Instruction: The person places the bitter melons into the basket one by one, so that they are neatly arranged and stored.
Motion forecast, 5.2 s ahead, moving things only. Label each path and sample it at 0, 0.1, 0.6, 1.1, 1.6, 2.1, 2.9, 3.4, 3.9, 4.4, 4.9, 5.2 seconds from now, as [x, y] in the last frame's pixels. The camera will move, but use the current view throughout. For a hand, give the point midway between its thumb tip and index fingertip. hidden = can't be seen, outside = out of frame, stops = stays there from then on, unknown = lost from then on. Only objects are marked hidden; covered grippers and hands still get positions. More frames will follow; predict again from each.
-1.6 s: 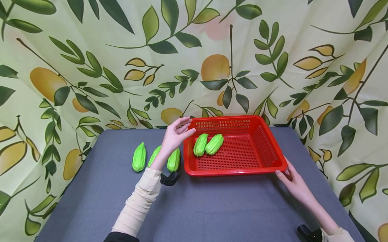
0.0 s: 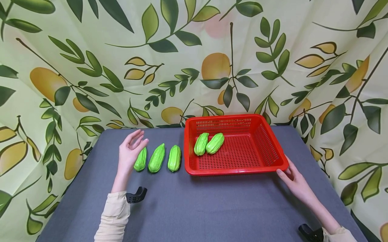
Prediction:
green bitter melon: [141, 159] [141, 159] [141, 159] [141, 159] [141, 159] [141, 159] [139, 157] [138, 156] [136, 153] [137, 148] [135, 142] [135, 138]
left hand: [144, 135] [143, 136] [135, 140] [133, 145] [132, 150] [134, 155] [137, 158] [136, 160] [134, 158] [134, 152] [133, 145] [132, 142]

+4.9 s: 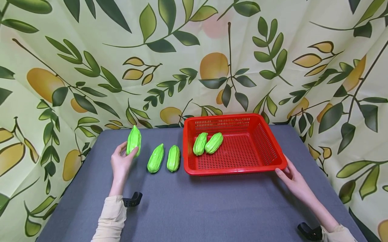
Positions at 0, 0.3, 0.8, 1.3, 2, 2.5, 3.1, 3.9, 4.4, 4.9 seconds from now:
green bitter melon: [134, 142] [133, 138] [133, 135] [143, 132] [158, 125] [167, 121] [178, 119] [194, 116] [202, 115] [208, 115]
left hand: [132, 145] [131, 142] [131, 140] [141, 136] [156, 129] [166, 125] [178, 122] [194, 118] [203, 117] [210, 117]

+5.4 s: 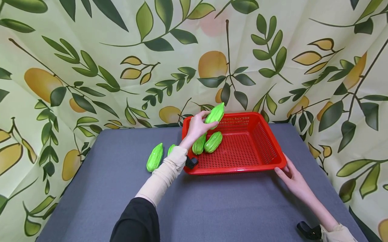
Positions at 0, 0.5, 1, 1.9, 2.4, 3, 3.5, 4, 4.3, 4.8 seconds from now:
green bitter melon: [215, 116] [219, 117] [225, 125] [230, 134] [230, 136] [230, 138] [231, 139] [230, 140] stops
left hand: [217, 117] [221, 119] [229, 126] [234, 135] [234, 138] [233, 141] [232, 142] [231, 145] [232, 142] [237, 127]

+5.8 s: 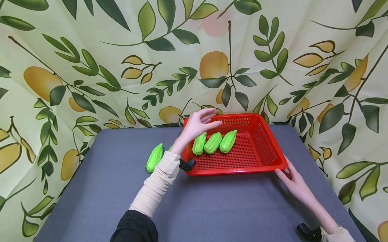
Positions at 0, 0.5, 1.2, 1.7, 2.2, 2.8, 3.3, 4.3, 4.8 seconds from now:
left hand: [221, 116] [207, 116] [185, 118] [168, 123] [154, 131] [149, 138] [149, 146] [152, 157] [155, 159]

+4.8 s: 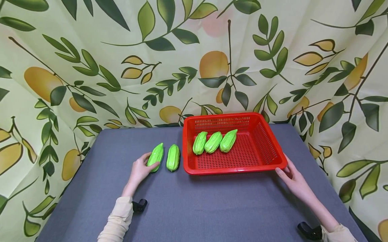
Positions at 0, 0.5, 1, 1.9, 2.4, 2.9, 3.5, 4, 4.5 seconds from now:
green bitter melon: [156, 157] [155, 157] [154, 155] [156, 145] [161, 140] [170, 134] [182, 129] [194, 123] [204, 120]
left hand: [155, 158] [155, 159] [154, 157] [156, 147] [160, 142] [169, 136] [183, 130] [195, 124] [205, 121]

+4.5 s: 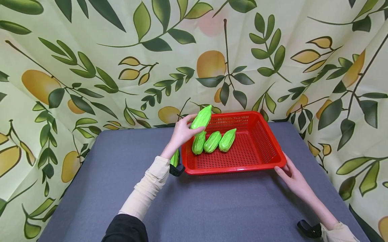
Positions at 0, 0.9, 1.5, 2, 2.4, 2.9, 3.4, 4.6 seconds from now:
green bitter melon: [201, 120] [218, 118] [228, 120] [233, 124] [239, 127] [241, 132] [241, 134] [241, 136]
left hand: [203, 121] [221, 119] [231, 120] [237, 124] [242, 128] [244, 132] [245, 135] [245, 142]

